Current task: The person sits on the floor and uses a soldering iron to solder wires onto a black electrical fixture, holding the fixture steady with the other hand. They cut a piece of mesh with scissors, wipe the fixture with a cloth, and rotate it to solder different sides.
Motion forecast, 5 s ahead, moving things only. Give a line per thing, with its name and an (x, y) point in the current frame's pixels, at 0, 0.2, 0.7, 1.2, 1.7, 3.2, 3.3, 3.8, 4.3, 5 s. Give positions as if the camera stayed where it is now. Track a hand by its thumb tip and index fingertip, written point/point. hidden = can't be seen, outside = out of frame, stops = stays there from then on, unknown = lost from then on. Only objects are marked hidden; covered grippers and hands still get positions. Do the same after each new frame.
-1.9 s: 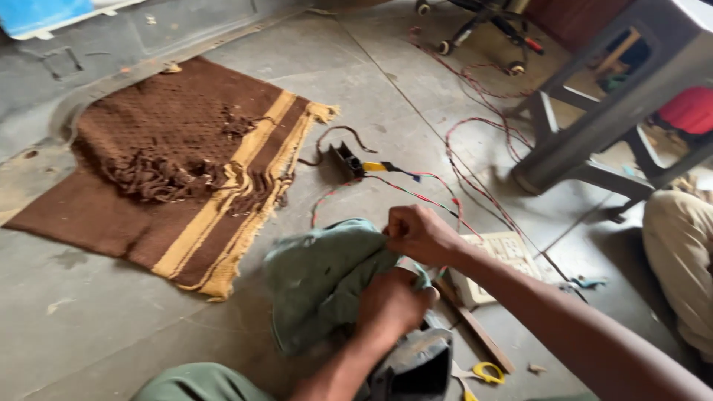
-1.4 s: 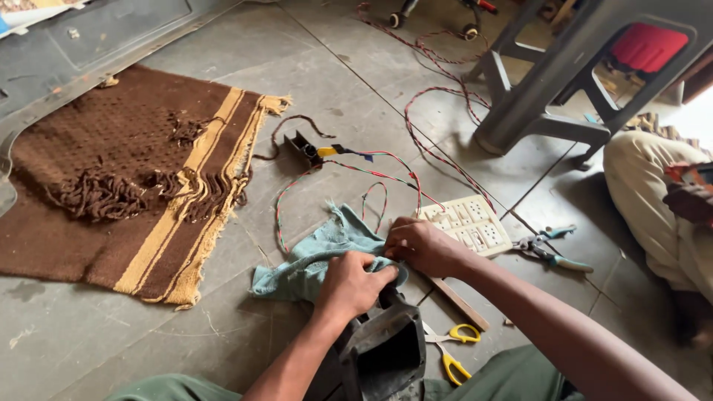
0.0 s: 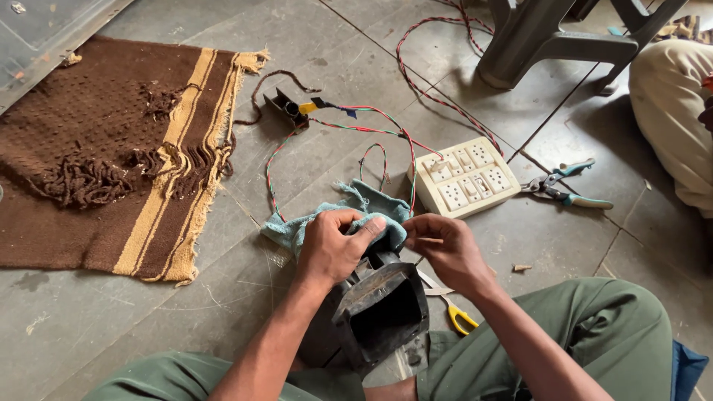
black plastic fixture housing: (373, 312) (374, 310) (378, 312) (378, 312) (378, 312) (378, 293) (374, 295) (367, 294) (359, 296) (354, 301)
blue-green cloth: (354, 218) (356, 215) (386, 214) (427, 228) (452, 207) (412, 232) (414, 232) (409, 249) (414, 270) (413, 284)
left hand: (382, 218)/(368, 228) (379, 220)/(371, 220) (370, 194)/(362, 179) (377, 239)/(362, 232) (379, 221)/(356, 211) (403, 228)/(389, 234) (401, 228)/(389, 233) (398, 231)/(386, 236) (388, 249)/(382, 242) (382, 255)/(374, 251)
right hand: (409, 243)/(404, 230) (411, 225)/(411, 223) (428, 195)/(426, 194) (477, 207)/(471, 204) (523, 187)/(499, 173) (413, 258)/(402, 247) (410, 259)/(400, 247) (396, 246)/(396, 217) (395, 244)/(389, 235) (394, 249)/(387, 244)

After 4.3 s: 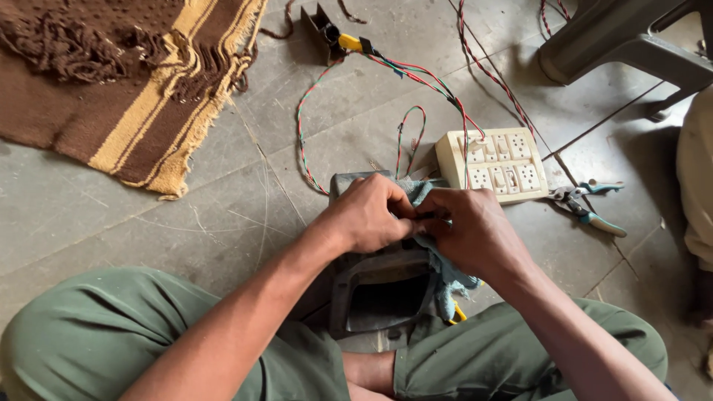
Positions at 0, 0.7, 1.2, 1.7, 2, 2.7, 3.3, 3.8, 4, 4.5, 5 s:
black plastic fixture housing: (381, 276) (373, 279) (376, 273) (383, 272) (384, 261) (404, 274) (421, 281) (413, 289) (409, 292) (380, 285) (413, 288)
blue-green cloth: (440, 258) (435, 273) (430, 245) (427, 237) (426, 222) (431, 204) (450, 237) (440, 224) (441, 193) (428, 192) (440, 244)
left hand: (418, 230)/(409, 219) (408, 233)/(397, 226) (404, 226)/(398, 220) (408, 225)/(398, 225) (408, 222)/(399, 225) (411, 222)/(404, 222) (419, 206)/(415, 207) (417, 242)/(414, 226) (422, 267)/(410, 234) (400, 255)/(399, 228) (419, 247)/(410, 227)
right hand: (426, 226)/(421, 214) (423, 231)/(416, 223) (422, 232)/(421, 208) (418, 228)/(414, 216) (415, 225)/(411, 216) (424, 230)/(434, 215) (490, 252)/(483, 242) (435, 241)/(446, 204) (421, 238)/(422, 222) (413, 246)/(419, 222) (477, 251)/(473, 233)

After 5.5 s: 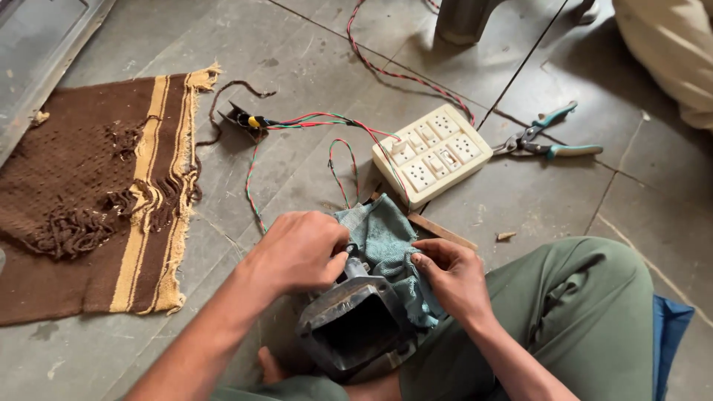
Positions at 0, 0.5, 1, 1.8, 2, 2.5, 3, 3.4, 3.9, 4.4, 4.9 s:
black plastic fixture housing: (351, 312) (363, 306) (365, 304) (325, 287) (322, 294) (245, 332) (250, 327) (253, 314) (260, 308) (260, 296) (253, 300)
blue-green cloth: (390, 251) (388, 245) (387, 243) (415, 262) stops
left hand: (342, 256)/(336, 248) (349, 252)/(340, 246) (351, 254)/(359, 234) (260, 250)/(267, 257) (288, 252)/(304, 262) (231, 395)/(170, 273) (277, 373)/(286, 283) (273, 358)/(266, 260) (274, 360)/(265, 251) (277, 310)/(276, 256) (274, 305)/(276, 259)
right hand: (416, 256)/(414, 245) (412, 254)/(413, 245) (412, 256)/(412, 245) (343, 319)/(364, 264) (364, 310)/(365, 282) (303, 296)/(312, 284) (369, 290)/(356, 267) (376, 254)/(372, 244) (280, 179)/(307, 142) (250, 165)/(256, 166) (251, 111)/(272, 107)

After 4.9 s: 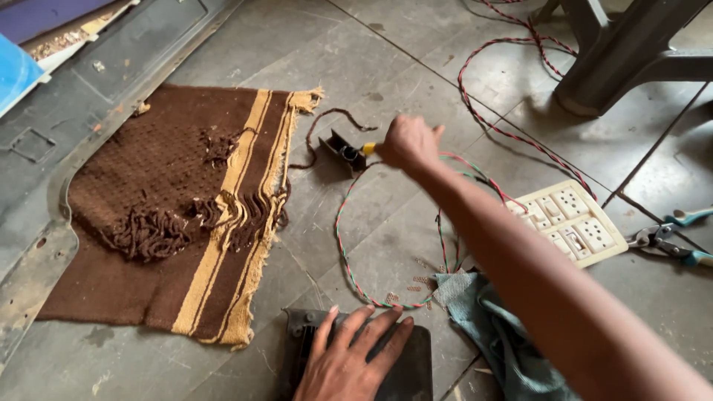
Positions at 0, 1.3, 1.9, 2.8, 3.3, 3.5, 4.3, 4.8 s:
black plastic fixture housing: (373, 362) outside (401, 392) (406, 380) (417, 386) (412, 382) (406, 372) (406, 373)
yellow-handled soldering iron: (371, 148) outside outside outside outside outside outside (505, 393)
left hand: (395, 373)/(401, 320) outside/(387, 333) outside/(397, 323) outside/(404, 315) outside/(424, 321) outside/(419, 317) outside/(412, 310) outside/(411, 311)
right hand: (375, 150)/(396, 149) outside outside outside outside outside outside outside/(502, 400)

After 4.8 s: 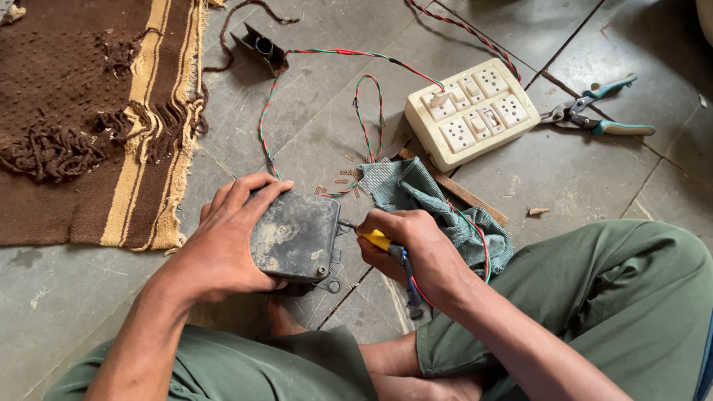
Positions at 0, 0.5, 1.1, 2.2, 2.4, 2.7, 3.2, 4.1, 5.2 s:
yellow-handled soldering iron: (378, 239) (367, 210) (364, 189) (394, 210) (399, 210) (400, 215) (400, 220) (403, 214) (404, 221)
right hand: (366, 256)/(367, 242) (354, 222)/(361, 216) (346, 202)/(359, 205) (385, 228)/(376, 217) (388, 226)/(384, 219) (387, 228)/(384, 221) (385, 232)/(385, 225) (392, 229)/(388, 219) (393, 230)/(390, 221)

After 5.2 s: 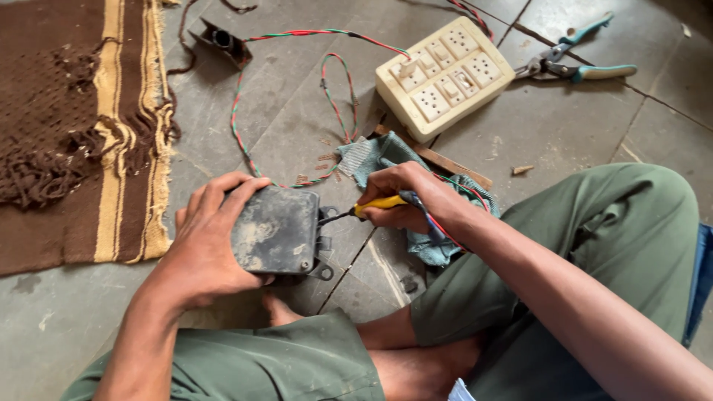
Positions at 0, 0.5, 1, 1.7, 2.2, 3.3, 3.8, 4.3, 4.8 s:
black plastic fixture housing: (275, 232) (271, 230) (277, 229) (267, 222) (265, 215) (258, 195) (257, 190) stops
yellow-handled soldering iron: (381, 204) (385, 201) (380, 241) (400, 221) (406, 213) (397, 215) stops
left hand: (265, 285)/(269, 182) (265, 282)/(261, 177) (267, 281)/(263, 175) (262, 272)/(257, 170) (266, 222)/(267, 137) (256, 163)/(249, 115) (256, 154)/(258, 120) stops
right hand: (371, 214)/(367, 206) (378, 222)/(375, 208) (372, 256)/(371, 249) (381, 217)/(379, 218) (390, 205)/(388, 211) (390, 203)/(385, 207) (382, 205)/(379, 207) stops

